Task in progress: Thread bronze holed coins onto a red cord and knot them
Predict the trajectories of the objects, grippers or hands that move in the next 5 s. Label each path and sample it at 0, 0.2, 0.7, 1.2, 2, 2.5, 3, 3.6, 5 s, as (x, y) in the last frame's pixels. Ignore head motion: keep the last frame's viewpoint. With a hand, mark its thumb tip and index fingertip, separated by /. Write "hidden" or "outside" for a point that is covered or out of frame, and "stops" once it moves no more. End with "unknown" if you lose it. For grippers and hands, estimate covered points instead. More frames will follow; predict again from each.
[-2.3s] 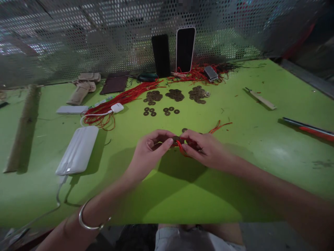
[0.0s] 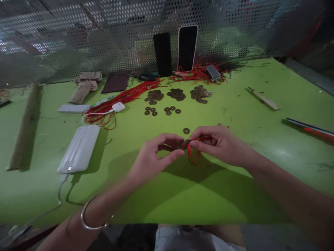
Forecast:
red cord strung with bronze coins: (188, 147) (187, 148) (183, 148) (183, 145) (186, 131) (183, 136) (182, 134) (181, 132) (195, 144)
left hand: (184, 154)/(185, 140) (181, 148)/(181, 143) (181, 150)/(179, 145) (176, 146)/(173, 143) (168, 137)/(162, 137) (169, 137)/(164, 136) (166, 133)/(160, 134) (166, 132)/(160, 133) (179, 146)/(175, 147)
right hand: (188, 148)/(189, 148) (188, 149)/(189, 149) (185, 150)/(186, 150) (192, 138)/(192, 143) (245, 98)/(247, 94) (212, 130)/(214, 130) (198, 144)/(202, 147) (213, 135)/(213, 133) (229, 127)/(232, 123)

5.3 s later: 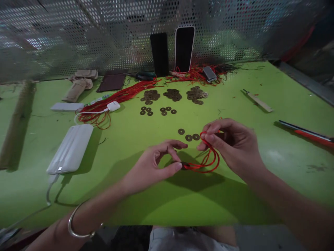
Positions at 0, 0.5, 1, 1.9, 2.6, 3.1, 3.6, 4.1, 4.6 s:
red cord strung with bronze coins: (198, 165) (196, 168) (195, 146) (191, 141) (200, 187) (195, 180) (195, 179) (193, 177) (188, 166)
bronze holed coin: (181, 131) (181, 131) (181, 131) (181, 131) (181, 131) (181, 131) (181, 135) (183, 131) (179, 143)
left hand: (182, 163)/(177, 164) (185, 168)/(182, 168) (177, 151)/(173, 154) (168, 144)/(164, 147) (190, 188)/(180, 187) (190, 182)/(179, 181) (191, 179)/(180, 178) (188, 177)/(177, 175) (182, 163)/(172, 164)
right hand: (205, 138)/(208, 133) (192, 150)/(192, 144) (238, 117)/(246, 112) (225, 119)/(235, 119) (192, 163)/(198, 165) (185, 141)/(180, 134) (185, 137)/(181, 137) (187, 134)/(182, 133) (184, 147)/(181, 142)

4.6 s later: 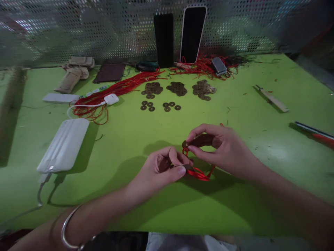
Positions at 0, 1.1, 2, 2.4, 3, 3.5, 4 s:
bronze holed coin: (185, 144) (185, 153) (182, 153) (181, 152) hidden hidden (182, 148)
left hand: (190, 170)/(176, 170) (189, 170)/(176, 169) (190, 176)/(179, 176) (187, 175)/(179, 177) (186, 177)/(179, 179) (186, 177)/(179, 178) (183, 166)/(174, 168)
right hand: (190, 150)/(187, 144) (191, 157)/(186, 156) (187, 156)/(181, 152) (185, 153)/(181, 150) (185, 157)/(176, 153) (185, 157)/(175, 154) (187, 151)/(179, 144)

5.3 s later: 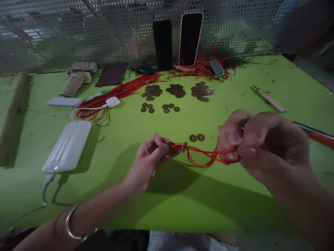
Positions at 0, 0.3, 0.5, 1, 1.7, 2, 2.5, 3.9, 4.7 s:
red cord strung with bronze coins: (197, 153) (198, 159) (198, 163) (191, 157) (183, 158) (185, 158) (184, 166) (182, 161) (179, 152)
bronze holed coin: (185, 147) (188, 156) (192, 161) (193, 161) (183, 154) (185, 157) (189, 162) (184, 157) (184, 152)
left hand: (167, 146)/(163, 149) (171, 149)/(166, 152) (175, 154)/(167, 158) (174, 156)/(168, 158) (176, 154)/(170, 157) (176, 156)/(169, 159) (181, 165)/(171, 167) (178, 160)/(171, 160) (179, 157)/(178, 148)
right hand: (237, 152)/(252, 147) (235, 151)/(252, 150) (237, 143)/(262, 149) (224, 154)/(205, 144) (198, 159)/(190, 155) (193, 158)/(194, 150) (193, 165)/(195, 166) (194, 158)/(189, 158) (188, 158)/(187, 157)

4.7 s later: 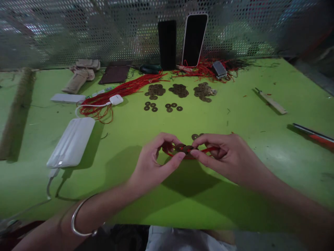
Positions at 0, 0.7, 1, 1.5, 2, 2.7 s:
red cord strung with bronze coins: (183, 149) (178, 144) (177, 145) (179, 146) (177, 139) (185, 139)
left hand: (183, 155)/(182, 146) (173, 143)/(170, 139) (171, 142)/(166, 141) (175, 148)/(171, 149) (169, 139)/(164, 139) (168, 137)/(162, 136)
right hand: (192, 155)/(190, 155) (199, 138)/(190, 130) (199, 148)/(193, 150) (184, 157)/(179, 135) (191, 146)/(187, 147) (252, 136)/(248, 142)

